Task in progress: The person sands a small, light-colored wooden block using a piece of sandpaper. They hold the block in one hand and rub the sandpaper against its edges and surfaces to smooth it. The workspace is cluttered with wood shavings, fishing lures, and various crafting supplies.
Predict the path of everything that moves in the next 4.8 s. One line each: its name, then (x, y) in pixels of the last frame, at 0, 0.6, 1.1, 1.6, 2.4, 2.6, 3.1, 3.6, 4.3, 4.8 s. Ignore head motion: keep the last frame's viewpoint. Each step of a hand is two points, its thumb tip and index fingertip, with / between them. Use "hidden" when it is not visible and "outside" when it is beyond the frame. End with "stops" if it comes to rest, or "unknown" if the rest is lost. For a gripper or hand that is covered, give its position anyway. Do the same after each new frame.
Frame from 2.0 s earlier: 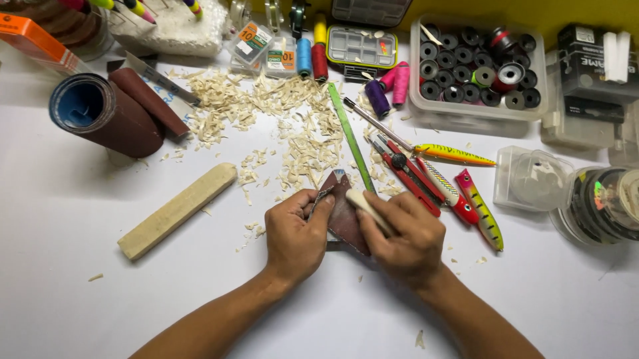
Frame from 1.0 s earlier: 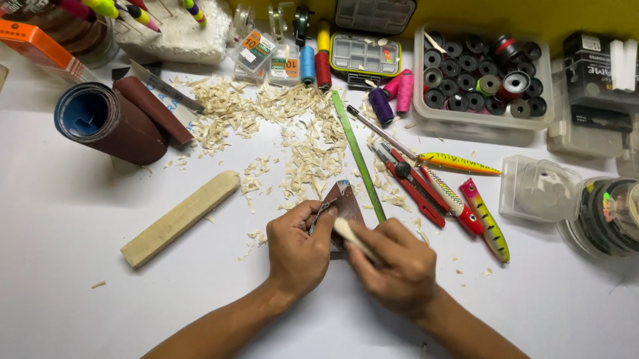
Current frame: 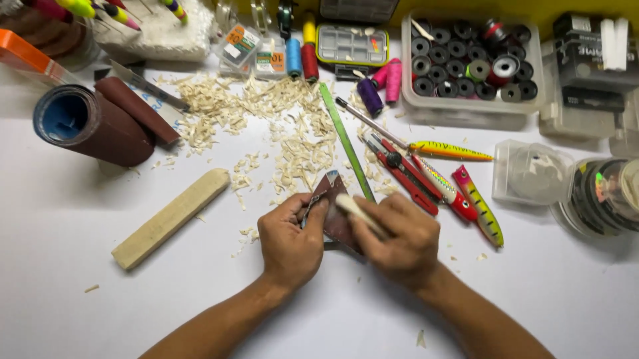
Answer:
small carved wooden lure blank: (362, 216) (349, 233) (354, 225) (348, 222) (370, 210) (366, 211) (371, 214) (371, 215) (370, 218) (372, 195)
folded piece of reddish-brown sandpaper: (333, 209) (332, 203) (330, 202) (326, 199) (335, 213) (335, 215) (335, 216) (337, 221) (336, 219) (334, 213)
right hand: (354, 216)/(356, 196) (341, 236)/(343, 213) (348, 225)/(350, 205) (337, 234)/(355, 219) (379, 195)/(368, 202) (371, 201)/(368, 203) (349, 227)/(378, 196) (348, 218)/(355, 214) (350, 221)/(360, 217) (369, 199)/(377, 186)

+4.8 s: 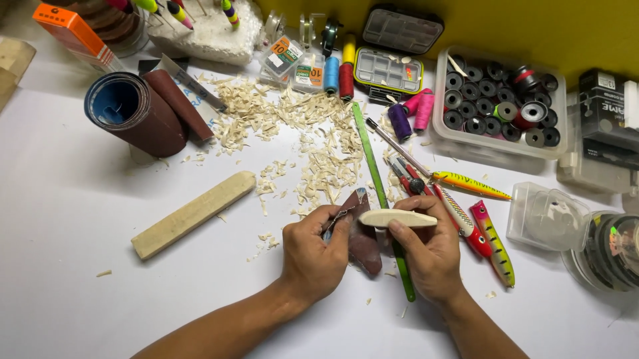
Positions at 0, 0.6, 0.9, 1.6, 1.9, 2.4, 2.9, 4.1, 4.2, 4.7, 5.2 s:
small carved wooden lure blank: (397, 218) (382, 229) (376, 236) (367, 242) (369, 232) (367, 238) (405, 207) (370, 234) (369, 230) (384, 228) (380, 226)
folded piece of reddish-brown sandpaper: (359, 231) (352, 223) (350, 219) (350, 220) (349, 219) (353, 220) (353, 213) (358, 216) stops
left hand: (346, 218)/(353, 218) (342, 213)/(347, 214) (342, 217)/(350, 213) (342, 219)/(349, 227) (342, 218)/(348, 227) (345, 219)/(352, 228) (335, 210)/(342, 201) (359, 225)/(360, 226) (358, 224)/(355, 225) (350, 215)/(355, 203) (376, 236)/(360, 226)
right hand: (395, 222)/(403, 210) (377, 233)/(383, 219) (369, 236)/(378, 229) (356, 252)/(358, 250) (362, 241)/(362, 246) (356, 252)/(359, 260) (397, 214)/(412, 199) (387, 238)/(386, 224) (391, 230)/(381, 223) (423, 216)/(414, 213) (407, 223)/(414, 207)

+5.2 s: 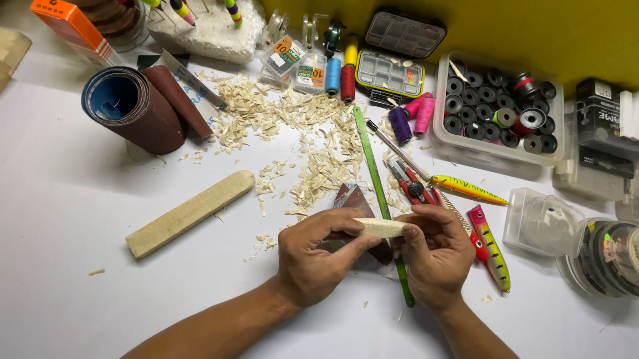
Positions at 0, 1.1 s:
small carved wooden lure blank: (379, 228) (362, 192)
folded piece of reddish-brown sandpaper: (362, 216) (385, 240)
left hand: (375, 239)/(359, 229) (338, 208)/(338, 191)

